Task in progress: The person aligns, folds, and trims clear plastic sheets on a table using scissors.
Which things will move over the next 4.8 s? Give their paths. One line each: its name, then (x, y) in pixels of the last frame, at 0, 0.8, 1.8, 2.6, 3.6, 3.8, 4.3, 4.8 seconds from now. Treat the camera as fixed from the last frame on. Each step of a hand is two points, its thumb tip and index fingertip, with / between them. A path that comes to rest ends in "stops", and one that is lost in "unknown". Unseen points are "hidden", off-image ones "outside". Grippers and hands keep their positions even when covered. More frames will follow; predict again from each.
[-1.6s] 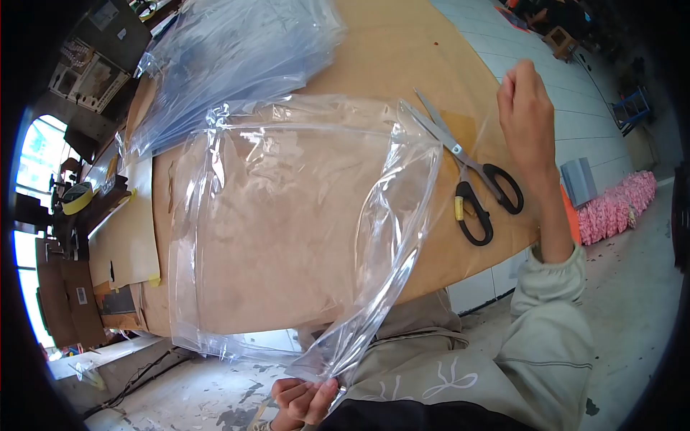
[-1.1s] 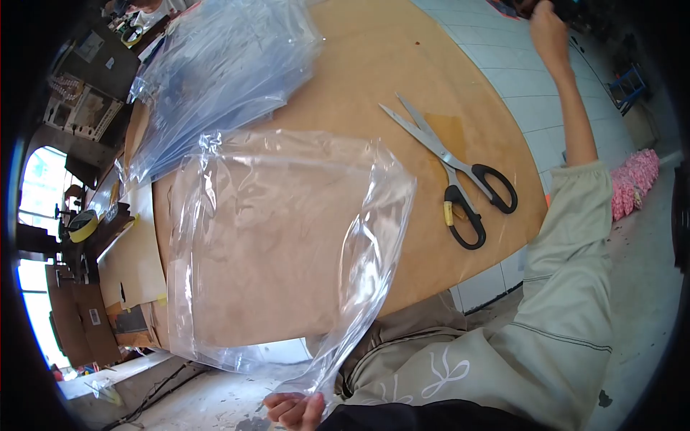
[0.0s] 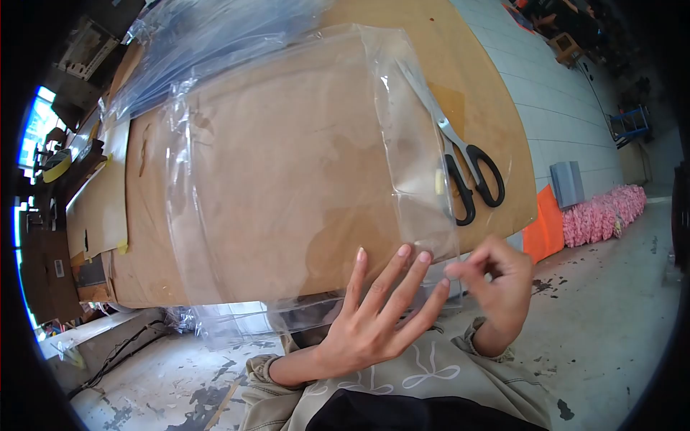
black-handled scissors with yellow tape: (452, 138) (494, 185) (498, 184) (513, 183) (483, 258) (489, 255) (450, 297) (448, 306)
clear plastic bag: (302, 178) (323, 164) (318, 167) (247, 232) (277, 206) (280, 197) stops
left hand: (422, 306)/(434, 279) (419, 269)/(443, 241) (411, 349)/(412, 275) (190, 69)/(197, 35) (392, 307)/(409, 303) (395, 308)/(416, 298) (396, 302)/(431, 285) (391, 303)/(427, 286)
right hand: (455, 255)/(465, 254) (487, 225)/(511, 183) (501, 230)/(515, 185) (514, 228)/(523, 185) (428, 294)/(456, 270) (436, 288)/(456, 266) (421, 349)/(435, 315) (417, 347)/(434, 312)

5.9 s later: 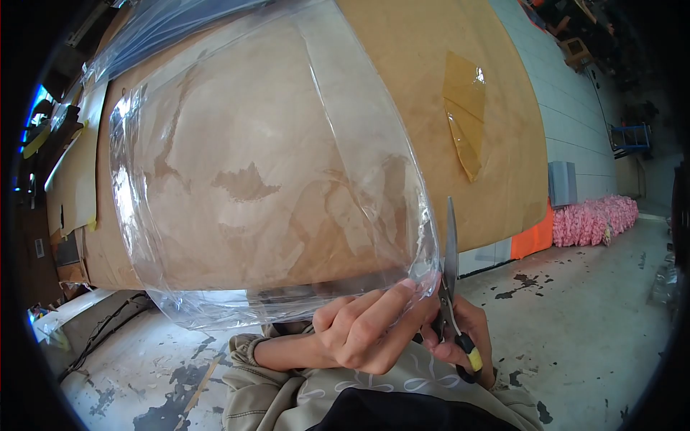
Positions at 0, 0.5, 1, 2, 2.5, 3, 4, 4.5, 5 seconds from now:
black-handled scissors with yellow tape: (448, 296) (446, 299) (444, 301) (442, 290) (440, 285) (438, 277) (492, 117) stops
clear plastic bag: (264, 167) (264, 167) (265, 166) (266, 165) (266, 162) (263, 159) (234, 171) (250, 189) (246, 194)
left hand: (391, 301)/(432, 285) (389, 304)/(431, 285) (389, 308)/(427, 287) (386, 308)/(422, 280) (387, 307)/(420, 275) (387, 309)/(418, 274) (351, 329)/(378, 325) (347, 358)/(357, 361) (347, 368)/(357, 363)
right hand: (426, 355)/(427, 319) (418, 346)/(428, 311) (413, 343)/(430, 305) (415, 339)/(425, 307) (416, 334)/(426, 307) (418, 331)/(428, 304) (406, 277)/(406, 252) (487, 94)/(476, 79) outside

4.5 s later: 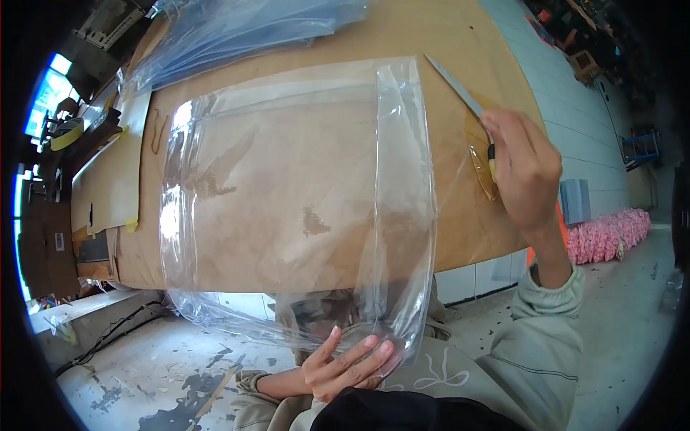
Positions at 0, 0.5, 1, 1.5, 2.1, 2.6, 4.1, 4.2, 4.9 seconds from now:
clear plastic bag: (296, 205) (294, 209) (290, 192) (286, 211) (283, 209) (284, 201) (336, 222) (335, 219) outside
left hand: (378, 360)/(389, 360) (379, 367)/(390, 360) (419, 333)/(387, 270) (402, 303)/(389, 314) (408, 315)/(396, 325) (416, 311)/(433, 276) (274, 334)/(260, 326) (265, 344)/(246, 335) (124, 12)/(148, 37)
right hand: (501, 128)/(493, 116) (557, 22)/(557, 21) (511, 245)/(506, 236) (431, 308)/(442, 288) (406, 302)/(438, 263) (451, 271)/(456, 248) (401, 123)/(401, 51) (416, 116)/(410, 70) unknown

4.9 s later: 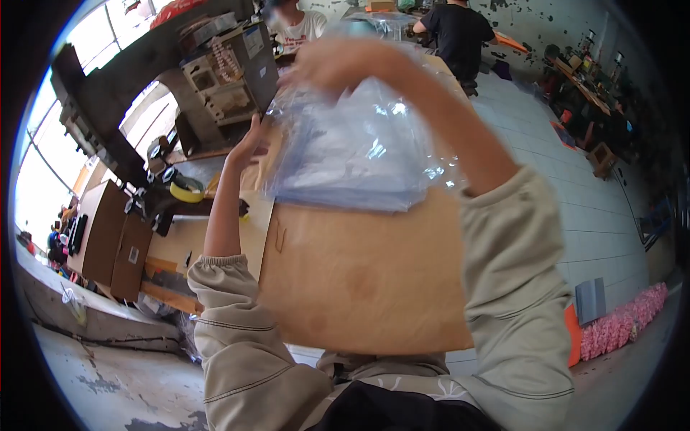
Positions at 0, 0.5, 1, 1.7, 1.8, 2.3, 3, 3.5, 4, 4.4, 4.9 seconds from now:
clear plastic bag: (361, 140) (368, 160) hidden hidden hidden hidden hidden hidden hidden hidden hidden
stack of clear plastic bags: (350, 156) (364, 162) (388, 178) (369, 113) (366, 114) (368, 110) (318, 156) stops
clear plastic bag: hidden hidden hidden hidden hidden hidden (410, 99) (410, 99) (410, 99) (413, 106) (467, 127)
left hand: (256, 117)/(267, 144) (309, 129)/(303, 134) (334, 153)/(326, 155) (285, 110)/(278, 93) (282, 97)/(282, 88) (283, 100)/(287, 101) (264, 91)/(251, 84) (325, 182)/(321, 162) (358, 228)/(367, 202) (379, 246)/(385, 233) (376, 245)/(380, 234)
right hand: (308, 93)/(324, 80) (416, 115)/(429, 121) (446, 146)/(446, 144) (447, 137)/(451, 104) (444, 129)/(451, 98) (446, 129)/(447, 110) (363, 140)/(363, 143) (367, 145)/(369, 147) (396, 119)/(408, 120) (432, 108)/(438, 112) (507, 150)/(505, 148)

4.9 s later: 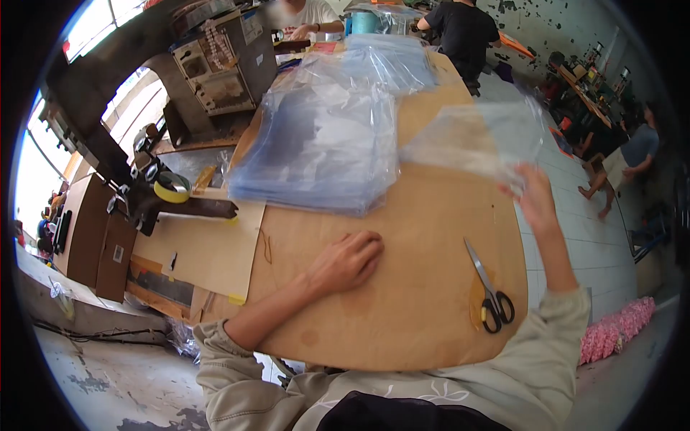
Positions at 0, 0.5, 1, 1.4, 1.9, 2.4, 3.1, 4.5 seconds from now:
clear plastic bag: (480, 138) (420, 329) (408, 345) (370, 319) (369, 310) (379, 305) (418, 299) (396, 324)
left hand: (374, 260)/(379, 248) (340, 336)/(341, 302) (327, 401)/(336, 394) (300, 372)/(292, 355) (398, 376)/(396, 349) (399, 380)/(400, 349) (373, 382)/(403, 367) (337, 399)/(354, 373)
right hand: (519, 167)/(517, 163) (474, 380)/(476, 352) (495, 361)/(483, 353) (471, 330)/(456, 320) (442, 356)/(453, 333) (470, 337)/(477, 334) (517, 286)/(520, 289) (466, 328)/(470, 309)

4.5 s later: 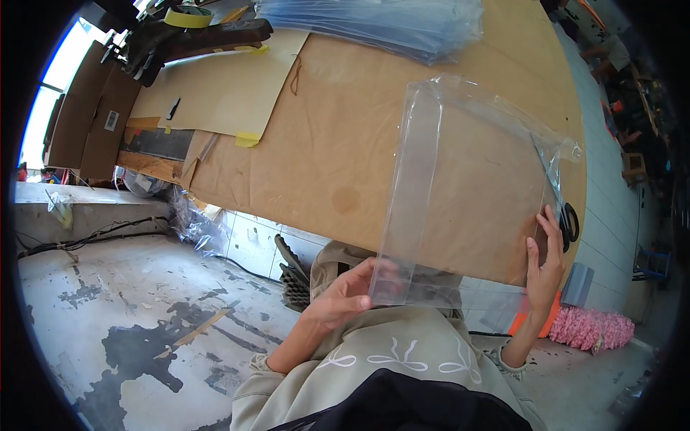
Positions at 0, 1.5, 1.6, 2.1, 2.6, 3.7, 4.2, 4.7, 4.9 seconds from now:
black-handled scissors with yellow tape: (557, 196) (556, 210) (556, 210) (566, 212) (597, 246) (578, 244) (528, 309) (517, 304) (515, 304)
clear plastic bag: (474, 199) (477, 209) (477, 202) (444, 192) hidden (475, 189) (469, 181) (454, 182) (452, 183)
left hand: (369, 301)/(393, 266) (514, 294)/(519, 263) (506, 271)/(518, 244) (485, 134)/(490, 115) unknown
right hand: (533, 238)/(542, 216) (561, 243)/(578, 226) (561, 242)/(578, 224) (566, 235)/(580, 212) (593, 252)/(599, 240) (563, 246)/(578, 235) (518, 332)/(509, 320) (499, 331)/(499, 313) (495, 333)/(499, 313)

